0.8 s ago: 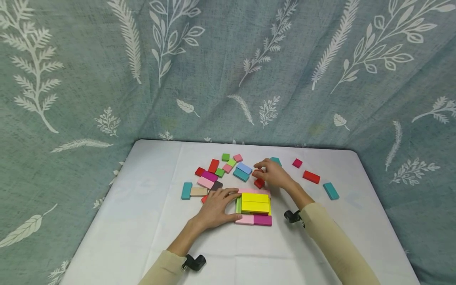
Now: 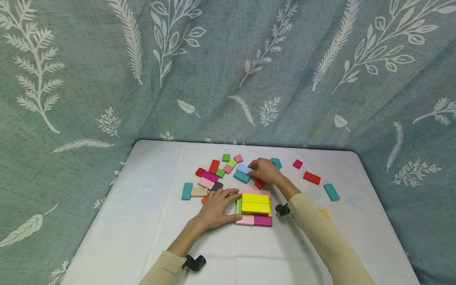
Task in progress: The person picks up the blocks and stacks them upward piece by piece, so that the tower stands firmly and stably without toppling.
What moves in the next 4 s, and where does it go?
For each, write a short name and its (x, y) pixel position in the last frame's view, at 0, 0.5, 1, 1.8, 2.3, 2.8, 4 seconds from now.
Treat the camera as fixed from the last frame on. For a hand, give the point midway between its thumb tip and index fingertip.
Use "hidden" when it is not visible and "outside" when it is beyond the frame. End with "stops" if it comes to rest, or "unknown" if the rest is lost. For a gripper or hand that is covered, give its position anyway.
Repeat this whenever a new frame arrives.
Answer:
light blue rectangular block: (244, 169) (244, 169) (247, 164) (266, 190) (262, 200) stops
right hand: (240, 170) (240, 170) (241, 165) (257, 184) (254, 193) (253, 195) (304, 183)

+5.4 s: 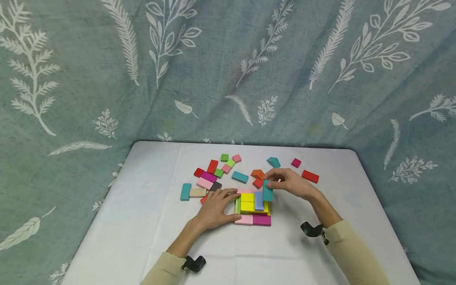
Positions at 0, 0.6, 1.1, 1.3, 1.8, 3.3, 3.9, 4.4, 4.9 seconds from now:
teal rectangular block: (268, 191) (249, 197) (250, 199) (250, 200) (250, 199) (250, 203) stops
red rectangular block: (310, 177) (310, 177) (310, 177) (310, 177) (310, 177) (306, 174) (257, 192) stops
right hand: (257, 183) (238, 188) (239, 191) (239, 192) (240, 192) (296, 174) (247, 194) (243, 195) (244, 195)

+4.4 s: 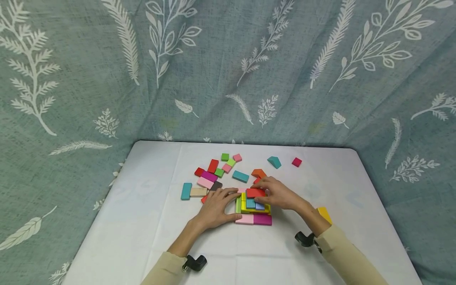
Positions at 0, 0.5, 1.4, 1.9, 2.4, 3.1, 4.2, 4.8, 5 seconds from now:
orange-yellow rectangular block: (324, 215) (324, 215) (324, 216) (323, 216) (300, 199) (256, 204) stops
right hand: (244, 195) (244, 195) (258, 190) (311, 210) (288, 200) (246, 208) (241, 198) (246, 195) (257, 198)

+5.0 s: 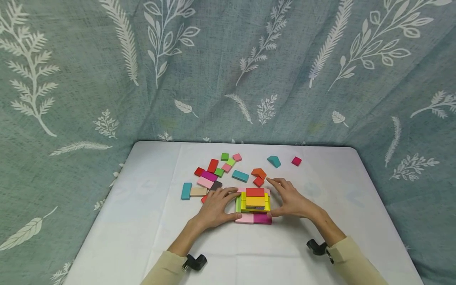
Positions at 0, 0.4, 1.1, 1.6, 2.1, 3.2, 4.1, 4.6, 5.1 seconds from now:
teal rectangular block: (241, 176) (241, 176) (241, 176) (241, 176) (243, 176) (256, 191) stops
left hand: (233, 204) (233, 204) (232, 195) (231, 176) (232, 176) (245, 191) (212, 187) (208, 190) (213, 186)

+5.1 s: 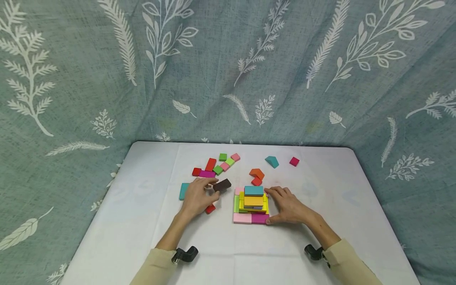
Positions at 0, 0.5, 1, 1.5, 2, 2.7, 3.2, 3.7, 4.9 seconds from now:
dark brown rectangular block: (222, 185) (251, 201) (254, 202) stops
light pink rectangular block: (203, 182) (203, 182) (203, 182) (203, 182) (203, 182) (203, 182) (205, 182) (224, 181) (254, 188)
left hand: (211, 186) (236, 203) (239, 204) (241, 202) (238, 196) (193, 180) (195, 181) (214, 183) (244, 188)

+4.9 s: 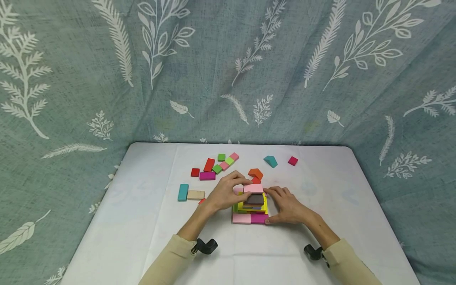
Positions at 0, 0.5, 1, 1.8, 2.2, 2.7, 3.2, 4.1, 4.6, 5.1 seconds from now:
magenta rectangular block: (207, 176) (207, 176) (207, 175) (227, 174) (251, 197) stops
left hand: (243, 188) (235, 183) (201, 175) (218, 175) (241, 197) (245, 199) (244, 199) (230, 175) (239, 182) (239, 183)

